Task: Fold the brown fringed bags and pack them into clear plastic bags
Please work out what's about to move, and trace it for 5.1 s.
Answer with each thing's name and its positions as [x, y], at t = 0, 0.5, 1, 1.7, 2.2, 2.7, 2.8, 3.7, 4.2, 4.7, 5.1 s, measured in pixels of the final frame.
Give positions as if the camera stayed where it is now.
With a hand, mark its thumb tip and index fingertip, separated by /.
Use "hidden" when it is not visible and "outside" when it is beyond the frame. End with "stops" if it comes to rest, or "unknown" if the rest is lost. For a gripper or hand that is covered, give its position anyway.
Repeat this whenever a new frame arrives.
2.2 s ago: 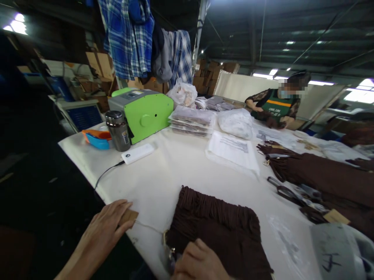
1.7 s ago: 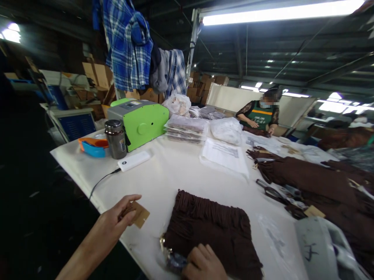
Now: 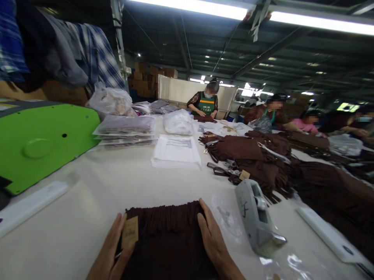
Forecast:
brown fringed bag with tag: [167, 245] [163, 237] [173, 241] [155, 257] [165, 247] [170, 229] [166, 224] stops
small clear plastic sheet: [226, 219] [226, 219] [225, 213] [195, 273] [171, 239] [160, 239] [166, 228] stops
left hand: [125, 241]/[122, 216] [145, 257]/[143, 225] [157, 260]/[161, 232] [188, 261]/[193, 259] [149, 253]/[154, 258] [153, 230]/[160, 222] [154, 198]/[160, 190] [172, 159]/[172, 155] [175, 156]/[172, 156] [173, 159]/[171, 159] [172, 159]/[172, 157]
right hand: [201, 213]/[201, 201] [182, 239]/[184, 208] [231, 233]/[224, 231] [225, 259]/[214, 257] [191, 250]/[191, 258] [177, 240]/[166, 230] [180, 218]/[172, 203] [182, 159]/[184, 159] [177, 159]/[179, 160] stops

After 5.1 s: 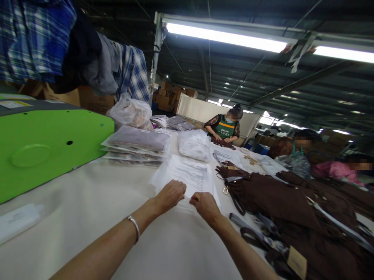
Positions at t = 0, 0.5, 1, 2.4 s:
large clear plastic bag: [187, 180] [185, 180] [185, 181] [185, 197]
left hand: [185, 197]/[184, 196] [190, 198]/[189, 204] [191, 199]/[189, 205] [144, 198]/[143, 198]
right hand: [191, 201]/[191, 203] [190, 202]/[192, 207] [193, 196]/[196, 201] [227, 236]/[230, 236]

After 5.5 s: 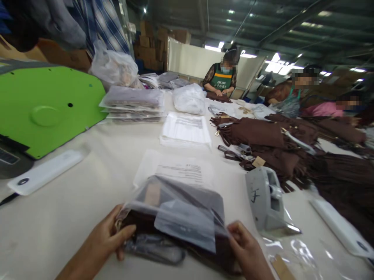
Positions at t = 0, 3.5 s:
brown fringed bag with tag: [174, 222] [173, 194]
left hand: [132, 226]/[133, 212] [116, 203]/[124, 188]
right hand: [224, 233]/[228, 241] [140, 234]/[128, 223]

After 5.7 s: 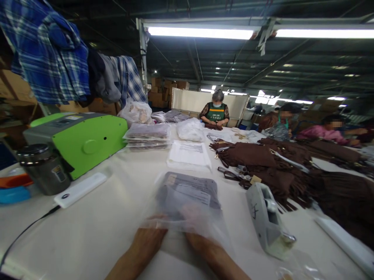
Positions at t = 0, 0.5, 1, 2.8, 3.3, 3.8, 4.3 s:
large clear plastic bag: [187, 206] [182, 209] [183, 211] stops
left hand: [161, 228]/[166, 225] [152, 234]/[159, 218] [165, 223]/[168, 207] [193, 243]/[203, 233] [145, 234]/[155, 230] [122, 254]/[137, 242] [132, 241]/[139, 243]
right hand: [186, 214]/[184, 215] [188, 222]/[183, 218] [188, 213]/[181, 201] unknown

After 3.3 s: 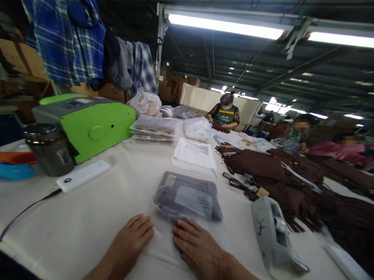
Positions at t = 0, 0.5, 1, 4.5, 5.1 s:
large clear plastic bag: [183, 218] [183, 218] [185, 216] [182, 198] [181, 203]
left hand: [146, 233]/[156, 231] [120, 251]/[136, 241] [131, 238]/[138, 242] [188, 223]/[195, 207] [190, 231]/[199, 208]
right hand: [183, 254]/[174, 243] [187, 247]/[180, 233] outside/[210, 242] outside [211, 213]/[215, 212]

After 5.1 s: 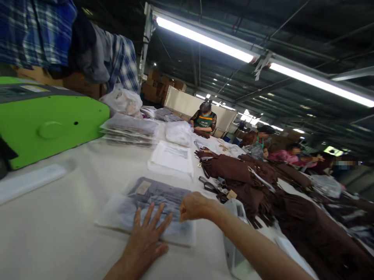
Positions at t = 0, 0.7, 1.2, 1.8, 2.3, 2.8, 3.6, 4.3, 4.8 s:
brown fringed bag with tag: [161, 208] hidden hidden [157, 202] [156, 206] [155, 204] [155, 206] [160, 209] [157, 209]
right hand: [183, 219]/[186, 219] [172, 198]/[181, 200] unknown

